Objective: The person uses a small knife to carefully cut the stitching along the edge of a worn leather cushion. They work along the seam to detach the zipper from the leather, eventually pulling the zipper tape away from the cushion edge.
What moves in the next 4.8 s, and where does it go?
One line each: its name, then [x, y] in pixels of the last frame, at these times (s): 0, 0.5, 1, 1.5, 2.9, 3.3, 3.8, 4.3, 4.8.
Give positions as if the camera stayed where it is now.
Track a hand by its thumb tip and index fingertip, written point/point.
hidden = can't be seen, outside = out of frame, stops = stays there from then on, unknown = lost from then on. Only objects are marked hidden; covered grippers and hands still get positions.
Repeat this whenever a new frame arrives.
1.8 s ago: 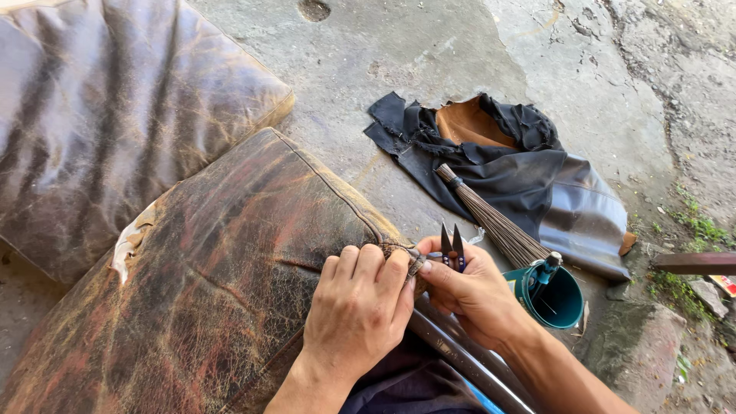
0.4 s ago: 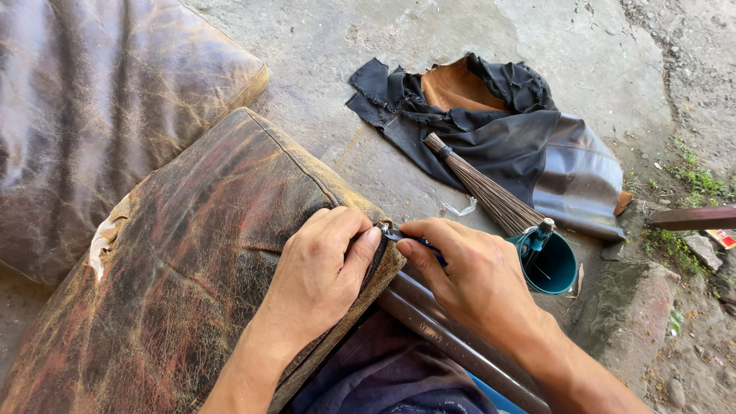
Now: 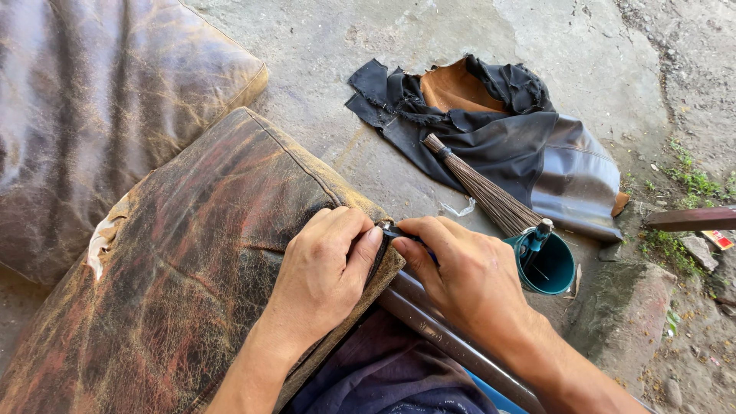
small thread snips with dark blue handles: [399, 233] [415, 254] [422, 251] [404, 252] [395, 249] [426, 238] [404, 253] [386, 245] [432, 251]
worn reddish-brown leather cushion with a torn patch: [195, 274] [195, 277] [207, 263] [214, 259] [195, 278] [191, 282] [200, 274] [201, 272] [196, 281]
left hand: [378, 231]/[363, 242] [384, 227]/[375, 229] [375, 231]/[360, 245] [378, 233]/[371, 241] [369, 234]/[363, 244] stops
right hand: [400, 246]/[405, 232] [404, 264]/[406, 232] [415, 263]/[419, 229] [406, 268]/[404, 229] [389, 263]/[409, 266] [425, 244]/[433, 264] [397, 266]/[422, 277] [382, 260]/[402, 269] [401, 262]/[412, 254]

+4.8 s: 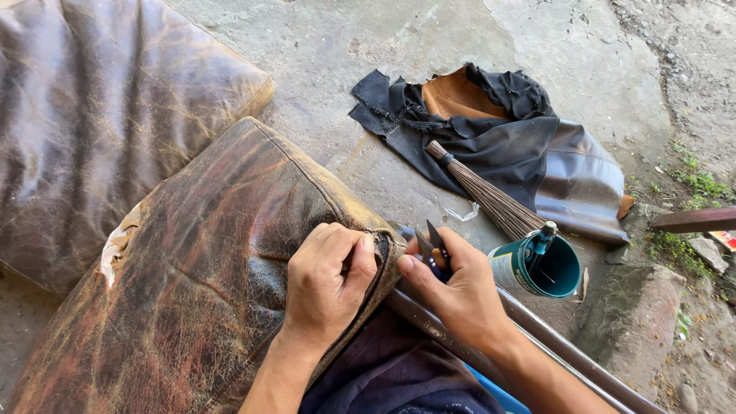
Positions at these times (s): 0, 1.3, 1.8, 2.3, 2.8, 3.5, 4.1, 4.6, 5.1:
small thread snips with dark blue handles: [435, 253] [427, 260] [427, 256] [418, 230] [406, 229] [431, 235] [441, 245] [417, 227] [431, 251]
left hand: [367, 237]/[364, 245] [395, 256]/[403, 234] [383, 253]/[378, 233] [396, 272]/[389, 253] [398, 270]/[392, 253] [404, 250]/[391, 252] [395, 245]/[390, 243] [398, 252]/[391, 242] [416, 254]/[391, 248]
right hand: [405, 264]/[415, 256] [408, 273]/[404, 234] [411, 267]/[403, 235] [392, 233]/[415, 252] [400, 245]/[409, 259] [418, 241]/[417, 252] [413, 249]/[413, 236] [413, 247]/[419, 247] [413, 259]/[412, 252]

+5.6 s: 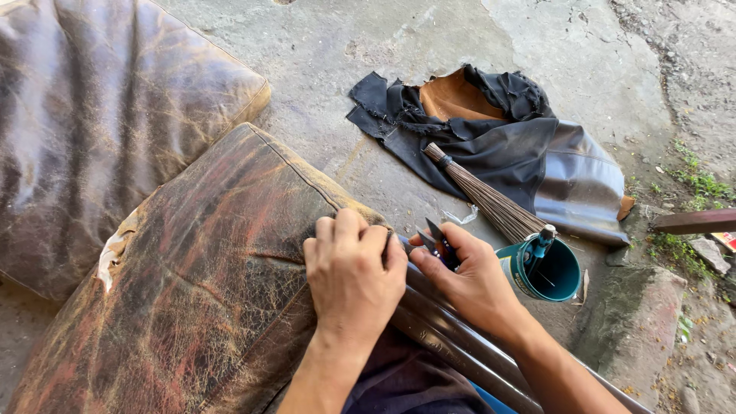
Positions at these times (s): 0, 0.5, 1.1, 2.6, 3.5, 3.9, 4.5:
small thread snips with dark blue handles: [440, 247] [402, 241] [393, 253] [389, 250] [416, 225] [403, 204] [401, 206]
worn reddish-brown leather cushion with a torn patch: [205, 287] [211, 280] [212, 280] [196, 286] [191, 297] stops
left hand: [398, 239]/[383, 241] [382, 242]/[374, 240] [379, 241]/[372, 240] [372, 238]/[363, 240] [381, 243]/[374, 237] [404, 249]/[374, 239] [402, 264]/[393, 262]
right hand: [416, 256]/[417, 244] [406, 257]/[406, 242] [402, 251]/[392, 278] [399, 248]/[386, 275] [390, 226]/[388, 226] [380, 218]/[383, 228] [370, 230]/[377, 230]

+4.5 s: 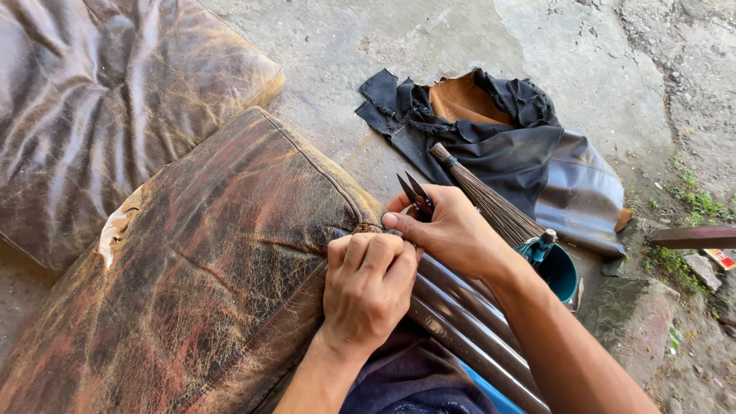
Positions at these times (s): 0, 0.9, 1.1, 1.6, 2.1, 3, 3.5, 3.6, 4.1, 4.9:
small thread snips with dark blue handles: [419, 199] [436, 239] [439, 245] [450, 221] [446, 198] [465, 224] [466, 232] [466, 233] [455, 226] [446, 218]
worn reddish-brown leather cushion with a torn patch: [207, 274] [218, 269] [218, 269] [220, 269] [213, 267] [210, 268] [213, 265] [222, 239] [211, 264] [202, 274]
left hand: [419, 255]/[411, 253] [411, 277]/[413, 253] [424, 259]/[414, 250] [409, 218]/[394, 224] [401, 216]/[392, 215] [424, 227]/[415, 217] [419, 234]/[407, 221] [414, 232]/[410, 218] [412, 220]/[406, 222] [417, 221]/[409, 220]
right hand: [387, 220]/[392, 222] [427, 247]/[427, 263] [428, 251]/[426, 268] [418, 228]/[413, 217] [414, 223]/[418, 216] [429, 238]/[442, 220] [427, 242]/[445, 228] [427, 242]/[445, 228] [457, 229]/[454, 216] [429, 250]/[438, 239]

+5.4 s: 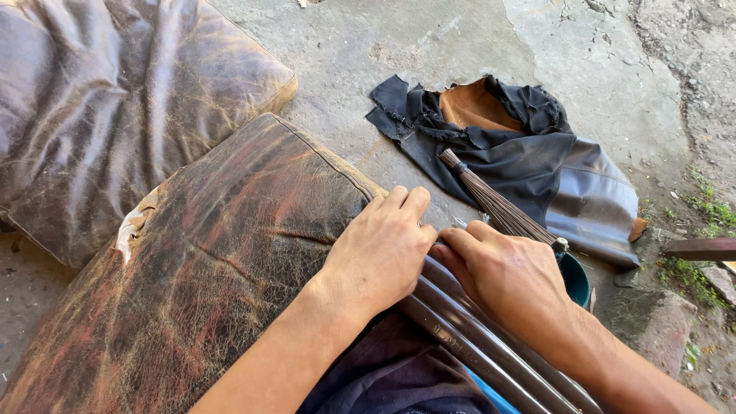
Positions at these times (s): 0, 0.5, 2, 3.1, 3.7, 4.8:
small thread snips with dark blue handles: hidden hidden [448, 270] [457, 225] [448, 253] [473, 250]
worn reddish-brown leather cushion with a torn patch: [219, 274] [215, 284] [218, 276] [227, 259] [214, 282] [228, 279]
left hand: [414, 250]/[416, 245] [426, 240]/[422, 230] [414, 234]/[409, 230] [416, 249]/[414, 233] [418, 259]/[417, 243] [431, 265]/[418, 248]
right hand: [440, 254]/[455, 251] [438, 261]/[451, 250] [460, 253]/[425, 268] [462, 239]/[440, 247] [430, 249]/[436, 241] [444, 258]/[452, 251]

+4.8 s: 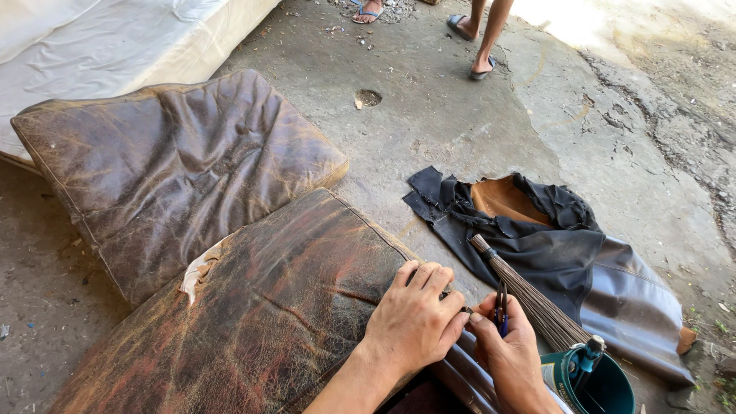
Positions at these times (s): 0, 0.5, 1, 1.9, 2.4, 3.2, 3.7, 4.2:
worn reddish-brown leather cushion with a torn patch: [282, 320] [276, 321] [275, 320] [280, 318] [279, 319] [279, 321] [280, 319] [297, 312]
left hand: [467, 319]/[454, 303] [464, 315]/[453, 302] [461, 316]/[452, 305] [461, 311]/[461, 302] [460, 311]/[461, 303] [462, 308]/[455, 297] [464, 306]/[453, 302] [465, 300]/[458, 295]
right hand: [474, 316]/[482, 310] [473, 316]/[482, 310] [472, 317]/[478, 309] [472, 312]/[476, 303] [471, 312]/[475, 303] [471, 308]/[477, 297] stops

